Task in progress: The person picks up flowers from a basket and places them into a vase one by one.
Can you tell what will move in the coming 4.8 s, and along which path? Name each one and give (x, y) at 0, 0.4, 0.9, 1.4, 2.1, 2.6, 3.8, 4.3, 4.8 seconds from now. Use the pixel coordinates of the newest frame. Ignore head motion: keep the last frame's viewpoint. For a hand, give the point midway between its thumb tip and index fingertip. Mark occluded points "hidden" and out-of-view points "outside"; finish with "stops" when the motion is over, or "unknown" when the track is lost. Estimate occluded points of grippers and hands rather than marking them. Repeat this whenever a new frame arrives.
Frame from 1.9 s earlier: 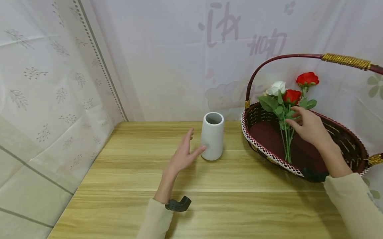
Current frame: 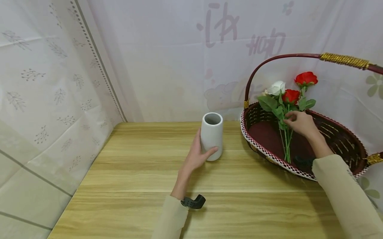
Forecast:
white rose with stem: (283, 112) (283, 111) (283, 111) (283, 111) (287, 108) (286, 104) (290, 97) (282, 102) (275, 107)
right hand: (281, 119) (280, 121) (281, 122) (282, 121) (284, 117) (283, 112) (286, 104) (278, 111) (271, 116)

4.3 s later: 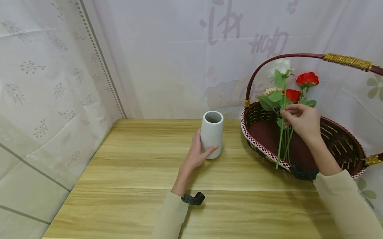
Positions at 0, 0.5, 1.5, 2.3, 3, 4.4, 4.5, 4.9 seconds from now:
white rose with stem: (284, 102) (277, 106) (257, 102) (242, 84) (231, 67) (211, 61) (210, 63) (207, 72)
right hand: (280, 110) (272, 115) (253, 110) (239, 90) (227, 74) (206, 69) (206, 71) (204, 78)

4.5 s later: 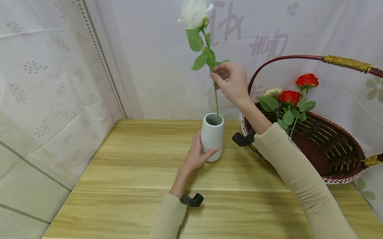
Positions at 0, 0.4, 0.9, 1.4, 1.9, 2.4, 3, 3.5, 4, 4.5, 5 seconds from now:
white rose with stem: (211, 64) (209, 72) (207, 78) (206, 84) (204, 93) (201, 96) (198, 100) (197, 101) (198, 102) (197, 103) (201, 111)
right hand: (207, 72) (205, 79) (203, 84) (203, 90) (203, 98) (199, 101) (198, 106) (198, 107) (199, 108) (200, 108) (203, 108)

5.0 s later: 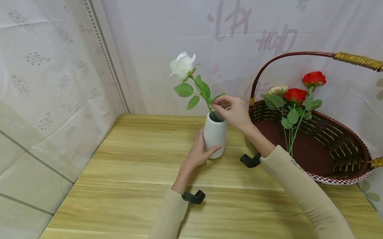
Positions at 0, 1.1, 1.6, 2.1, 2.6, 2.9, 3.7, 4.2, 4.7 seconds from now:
right hand: (208, 105) (217, 108) (223, 110) (231, 111) (241, 109) (246, 108) (265, 105) (280, 103) (293, 101)

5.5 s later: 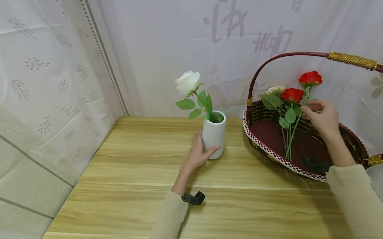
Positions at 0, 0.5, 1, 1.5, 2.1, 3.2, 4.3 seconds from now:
red rose with stem: (303, 104) (303, 104) (303, 104) (304, 107) (305, 107) (306, 107) (318, 97)
right hand: (301, 105) (303, 110) (300, 114) (298, 117) (295, 119) (298, 117) (305, 103)

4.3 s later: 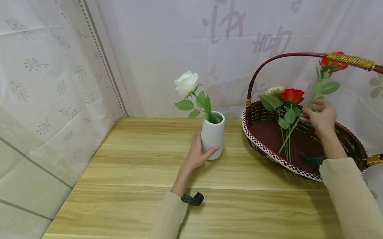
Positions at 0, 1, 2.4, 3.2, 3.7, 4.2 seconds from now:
red rose with stem: (313, 98) (304, 93) (276, 109) (266, 112) (260, 110) (259, 102)
right hand: (304, 103) (298, 96) (267, 115) (258, 120) (252, 120) (252, 112)

